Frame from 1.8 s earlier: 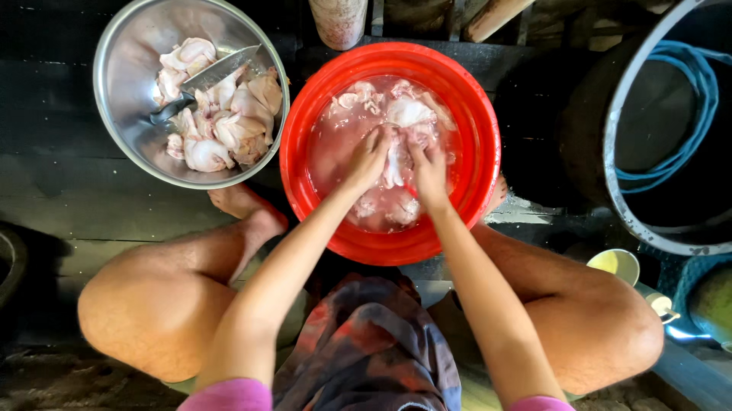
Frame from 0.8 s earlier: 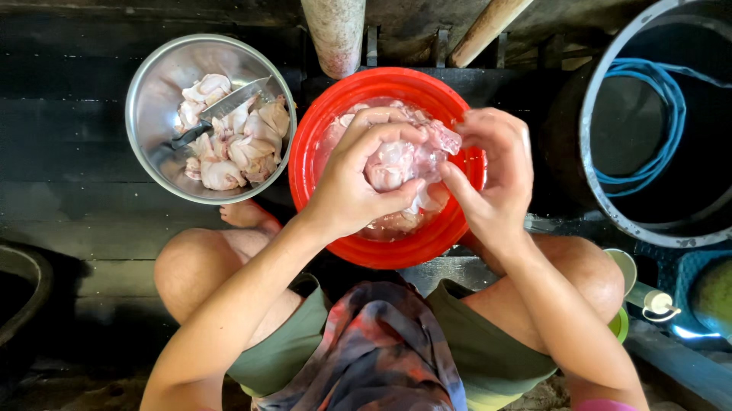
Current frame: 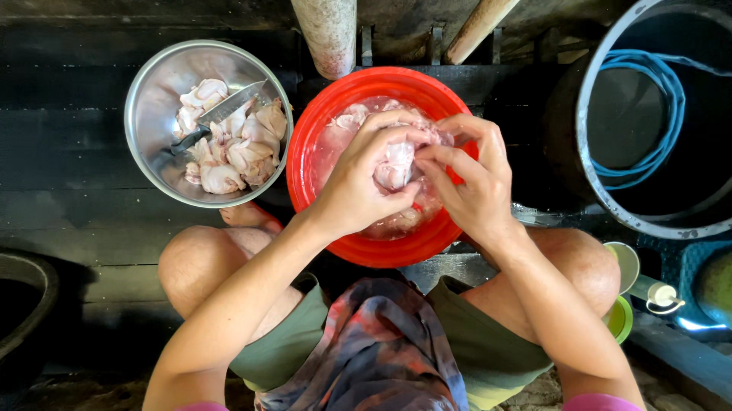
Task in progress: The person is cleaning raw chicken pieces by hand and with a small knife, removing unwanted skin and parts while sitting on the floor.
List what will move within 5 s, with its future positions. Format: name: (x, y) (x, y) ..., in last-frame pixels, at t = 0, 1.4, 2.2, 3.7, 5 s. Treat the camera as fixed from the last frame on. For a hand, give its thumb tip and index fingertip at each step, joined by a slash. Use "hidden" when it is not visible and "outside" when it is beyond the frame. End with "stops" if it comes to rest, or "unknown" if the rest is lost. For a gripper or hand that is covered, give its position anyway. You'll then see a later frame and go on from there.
raw chicken wing piece: (399, 160) (444, 148) (439, 139) (411, 165) (380, 153)
left hand: (420, 184)/(427, 135) (425, 176)/(428, 128) (426, 168)/(408, 118) (414, 157)/(422, 127) (377, 139)/(366, 110)
right hand: (419, 156)/(422, 149) (474, 130)/(481, 111) (476, 131)/(485, 116) (424, 162)/(428, 152) (401, 201)/(413, 199)

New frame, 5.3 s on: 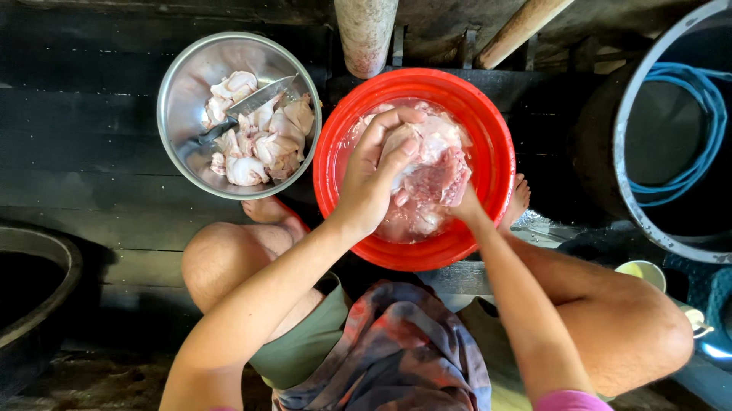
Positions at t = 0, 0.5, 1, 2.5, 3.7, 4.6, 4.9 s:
small red-handled knife: hidden (513, 128) (478, 141) (472, 164) (475, 162) (442, 255) (443, 253)
left hand: (413, 141)/(421, 119) (412, 153)/(421, 132) (406, 147)/(416, 129) (413, 157)/(420, 143) stops
right hand: (428, 186)/(455, 151) (539, 119)/(523, 123) (535, 134)/(512, 119) (568, 153)/(535, 151) (577, 142)/(545, 144) (448, 302)/(446, 263) (445, 298)/(441, 265)

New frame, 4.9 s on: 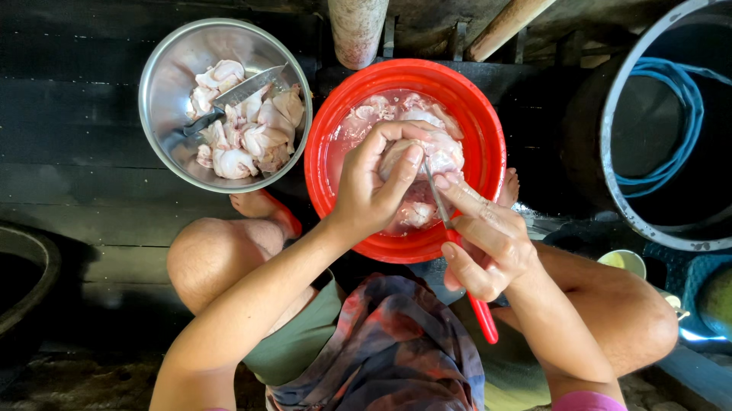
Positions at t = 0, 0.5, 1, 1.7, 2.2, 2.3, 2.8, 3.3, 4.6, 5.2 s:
raw chicken wing piece: (429, 156) (429, 157) (428, 156) (433, 158) (432, 163) (431, 163) (397, 126) (419, 155) (433, 155) (430, 161)
small red-handled knife: (455, 242) (455, 238) (448, 233) (462, 235) (511, 225) (568, 174) (409, 188) (403, 196) hidden hidden
left hand: (415, 149)/(424, 136) (414, 149)/(423, 136) (417, 150)/(423, 138) (425, 153)/(430, 141) (419, 152)/(424, 140) (419, 150)/(426, 138) (378, 111)/(388, 96) (394, 131)/(411, 112) (437, 157)/(444, 135) (445, 161)/(450, 141)
right hand: (446, 290)/(443, 257) (445, 286)/(441, 252) (438, 271)/(441, 239) (444, 240)/(462, 219) (463, 212)/(481, 197) (527, 177)/(527, 157) (419, 199)/(415, 186) (437, 168)/(446, 162) (490, 126)/(489, 131) (455, 156)/(462, 146)

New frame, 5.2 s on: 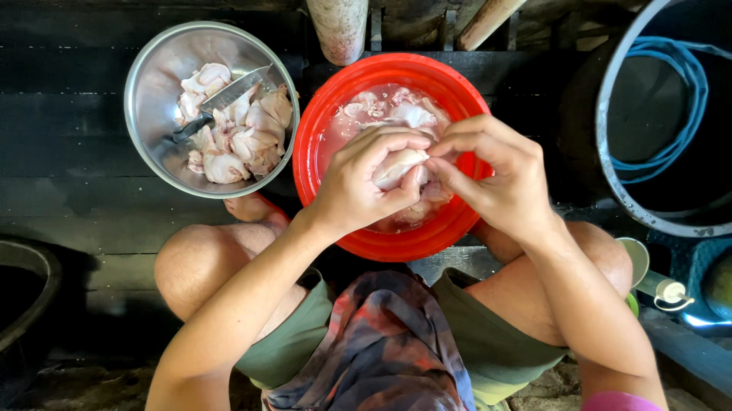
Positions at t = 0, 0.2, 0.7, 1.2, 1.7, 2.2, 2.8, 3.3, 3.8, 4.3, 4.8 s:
raw chicken wing piece: (404, 167) (404, 168) (403, 167) (410, 166) (418, 154) (419, 147) (402, 147) (437, 167) (444, 161) (447, 161) (454, 169)
left hand: (419, 165)/(423, 146) (421, 167)/(425, 145) (415, 163)/(420, 143) (420, 165)/(424, 145) (427, 170)/(395, 118) (415, 148)/(407, 121) (410, 160)/(427, 140) (422, 168)/(406, 157) (432, 206)/(429, 136) (424, 162)/(432, 122) (448, 211)/(457, 178)
right hand: (430, 161)/(436, 150) (431, 156)/(433, 153) (460, 140)/(454, 143) (449, 140)/(450, 140) (429, 176)/(443, 136) (409, 185)/(451, 128) (422, 162)/(427, 133) (492, 137)/(482, 115) (508, 128)/(499, 111) (509, 129)/(492, 109) (484, 111)/(519, 103)

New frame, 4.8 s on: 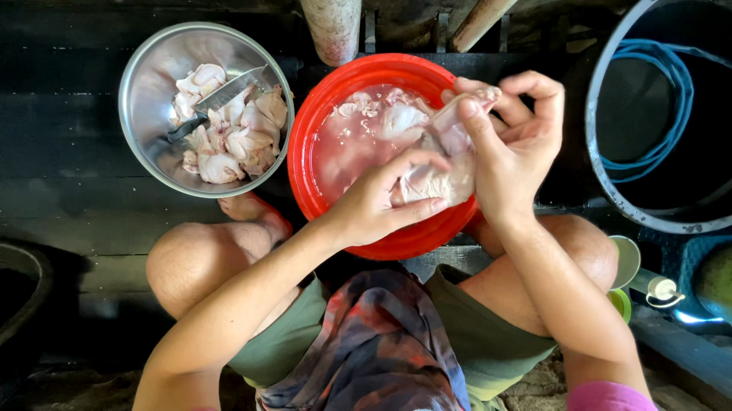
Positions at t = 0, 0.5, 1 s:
raw chicken wing piece: (444, 160) (416, 168) (423, 182)
left hand: (439, 202)/(446, 169) (427, 208)/(422, 152) (425, 221)/(432, 152)
right hand: (471, 102)/(504, 94) (446, 157)/(471, 164) (441, 151)/(436, 136)

